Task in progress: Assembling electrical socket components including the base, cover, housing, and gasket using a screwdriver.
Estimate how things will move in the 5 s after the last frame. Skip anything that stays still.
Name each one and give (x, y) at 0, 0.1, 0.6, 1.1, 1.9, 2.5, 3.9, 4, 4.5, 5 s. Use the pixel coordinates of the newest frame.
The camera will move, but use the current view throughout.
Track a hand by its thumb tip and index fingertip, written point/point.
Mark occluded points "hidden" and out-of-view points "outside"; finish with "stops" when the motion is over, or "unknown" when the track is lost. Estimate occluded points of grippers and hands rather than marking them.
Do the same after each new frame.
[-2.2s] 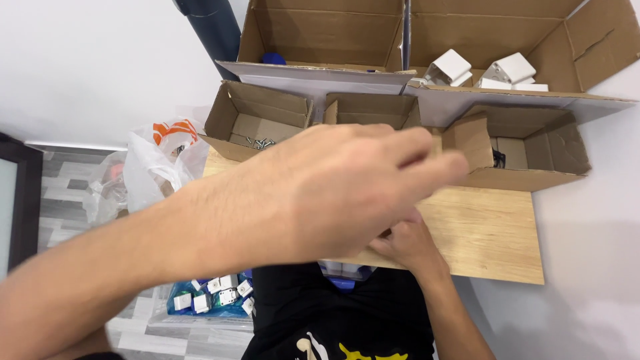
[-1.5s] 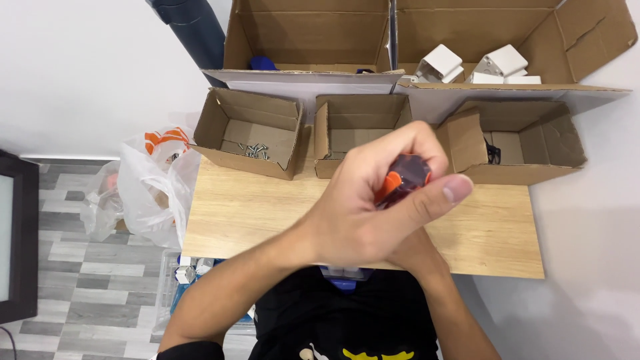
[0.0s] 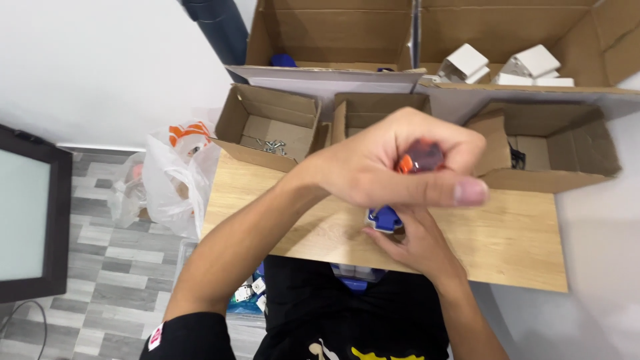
orange-handled screwdriver: (418, 160) (409, 174) (434, 143) (425, 154) (333, 103) (171, 70) (155, 170) (173, 188) (265, 242) (270, 238)
socket with blue cover and white housing: (386, 219) (389, 228) (390, 231) (390, 224) (391, 211) (388, 211) (384, 208) stops
small silver screw: hidden hidden hidden hidden hidden hidden (313, 136) (334, 168) (402, 247) (395, 249)
left hand: (479, 198)/(421, 189) (467, 218)/(409, 205) (489, 166)/(464, 159) (480, 167)/(461, 174) (406, 143)/(387, 138) (202, 76)/(102, 26) (174, 169)/(70, 169) (181, 192)/(93, 185) (260, 243)/(210, 228) (262, 236)/(218, 220)
right hand: (368, 230)/(377, 197) (369, 230)/(382, 196) (373, 225)/(389, 222) (383, 231)/(390, 221) (378, 230)/(382, 190) (375, 224)/(380, 188) (369, 226)/(381, 183) (374, 224)/(392, 185) (388, 252)/(400, 240) (391, 256)/(394, 250)

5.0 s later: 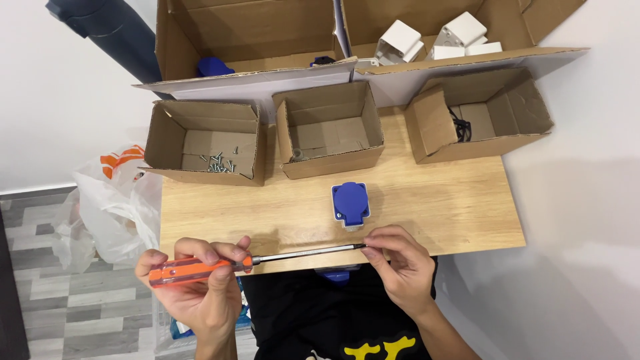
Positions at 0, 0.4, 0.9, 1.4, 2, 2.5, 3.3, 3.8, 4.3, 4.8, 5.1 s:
orange-handled screwdriver: (235, 265) (241, 260) (256, 247) (250, 255) (418, 263) (480, 206) (414, 191) (417, 180) (419, 192) (421, 188) (415, 184)
small silver screw: (367, 245) (364, 255) (373, 255) (375, 248) (368, 238) (359, 226) (343, 221) (349, 222) (357, 222) stops
left hand: (225, 266)/(170, 261) (227, 254)/(178, 248) (240, 241)/(199, 229) (265, 258)/(174, 240) (410, 300)/(419, 240) (378, 244)/(365, 191) (375, 223)/(373, 185) stops
right hand: (366, 250)/(367, 244) (366, 259)/(368, 254) (369, 260)/(375, 260) (375, 254)/(379, 247) (437, 295)/(464, 245) (519, 216)/(591, 168) (441, 200)/(468, 148) (434, 189)/(449, 113) (394, 212)/(430, 145) (399, 207)/(436, 141) (431, 202)/(442, 112)

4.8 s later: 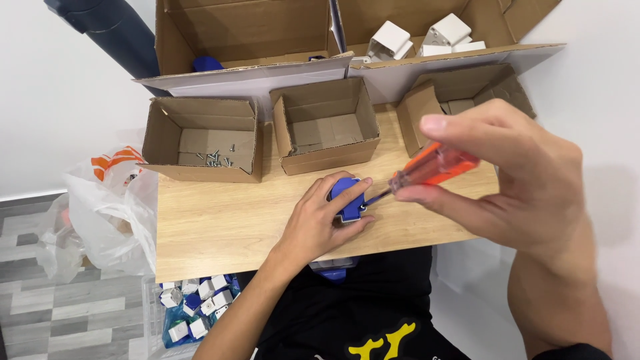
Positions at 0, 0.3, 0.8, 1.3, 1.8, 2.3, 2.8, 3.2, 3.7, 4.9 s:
orange-handled screwdriver: (420, 172) (415, 167) (413, 166) (407, 172) (412, 174) (413, 178) (414, 173) (403, 168) (404, 166) (399, 181)
right hand: (400, 193)/(433, 126) (430, 184)/(440, 98) (400, 181)/(433, 109) (393, 185)/(433, 126) (387, 186)/(425, 129) (398, 194)/(426, 136) (410, 193)/(427, 128) (411, 181)/(417, 115) (411, 180)/(418, 106) (409, 195)/(412, 129)

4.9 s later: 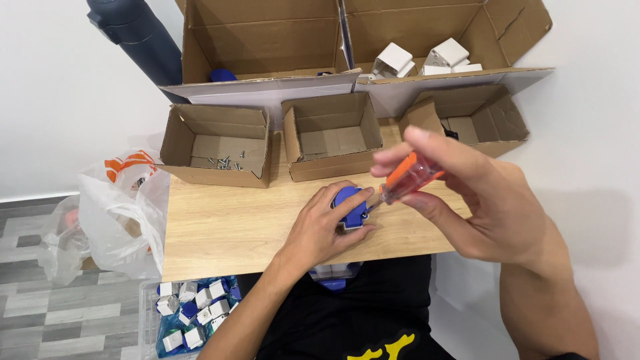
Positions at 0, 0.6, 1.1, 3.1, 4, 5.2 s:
orange-handled screwdriver: (402, 182) (402, 185) (399, 189) hidden (259, 123) (461, 5)
socket with blue cover and white housing: (351, 207) (351, 206) (351, 208) (386, 207) (380, 205) (369, 187)
small silver screw: (365, 215) (367, 218) (371, 233) hidden hidden hidden
left hand: (374, 228)/(370, 191) (373, 229)/(371, 191) (373, 228)/(372, 191) (390, 234)/(404, 192) (384, 227)/(391, 196) (206, 2)/outside
right hand: (411, 196)/(415, 135) (407, 195)/(407, 148) (402, 196)/(394, 142) unknown

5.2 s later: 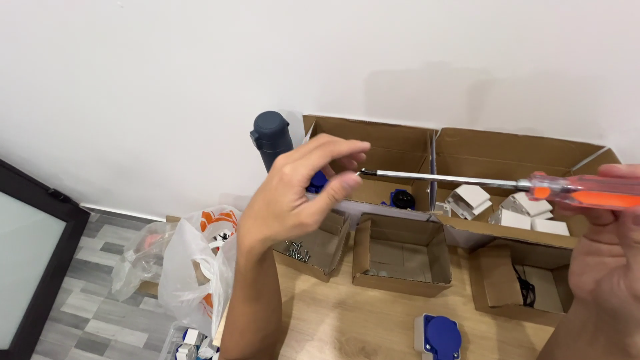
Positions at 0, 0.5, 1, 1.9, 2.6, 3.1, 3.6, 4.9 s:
orange-handled screwdriver: (545, 187) (561, 187) (570, 195) (565, 192) (565, 194) (561, 189) (569, 208) (539, 274)
small silver screw: (359, 173) (361, 172) (369, 179) (371, 172) (371, 172) (370, 173) (383, 191) (498, 296)
left hand: (356, 177)/(367, 150) (368, 178)/(370, 166) (356, 165)/(371, 157) (364, 171)/(367, 170) (358, 173)/(365, 175) (360, 174)/(363, 177) (386, 194)/(379, 192) outside/(459, 312)
right hand: (632, 203)/(605, 172) outside/(623, 172) outside/(637, 177) outside/(639, 179) outside (639, 216)/(618, 183) outside (534, 290)/(530, 268)

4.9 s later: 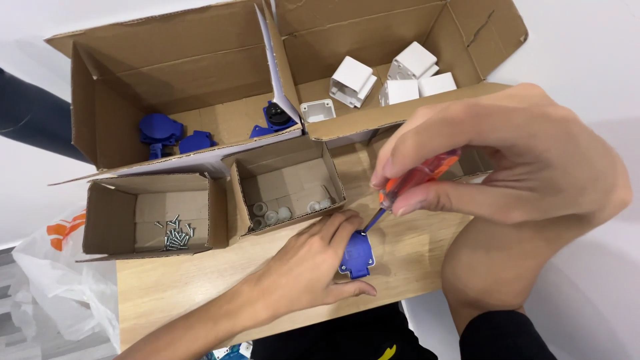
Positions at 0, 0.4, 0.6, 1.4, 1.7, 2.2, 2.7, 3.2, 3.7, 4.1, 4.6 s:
orange-handled screwdriver: (405, 183) (391, 190) (385, 187) (394, 170) (398, 179) (396, 193) (412, 213) (381, 184) (410, 191) (404, 198) (421, 187)
socket with blue cover and white housing: (356, 254) (349, 253) (341, 249) (344, 250) (344, 251) (344, 253) (345, 253) (346, 255) (344, 253) (337, 252) (345, 254)
small silver screw: (363, 233) (357, 227) (346, 222) (382, 224) (389, 230) (403, 239) (418, 252) (405, 247) (422, 248) (426, 250) (430, 253)
left hand: (376, 295)/(364, 219) (361, 281)/(364, 227) (356, 275)/(356, 224) (357, 274)/(361, 228) (356, 276)/(358, 232) (359, 276)/(362, 238) (359, 275)/(362, 233) (360, 275)/(362, 237) (360, 274)/(362, 234) (354, 272)/(346, 238) (360, 276)/(363, 235)
right hand: (404, 205)/(394, 179) (418, 192)/(363, 165) (401, 198)/(364, 156) (368, 210)/(351, 140) (348, 212)/(353, 163) (378, 221)/(354, 182) (417, 224)/(346, 180) (331, 221)/(340, 169) (393, 238)/(358, 183) (378, 239)/(341, 177) (389, 214)/(369, 185)

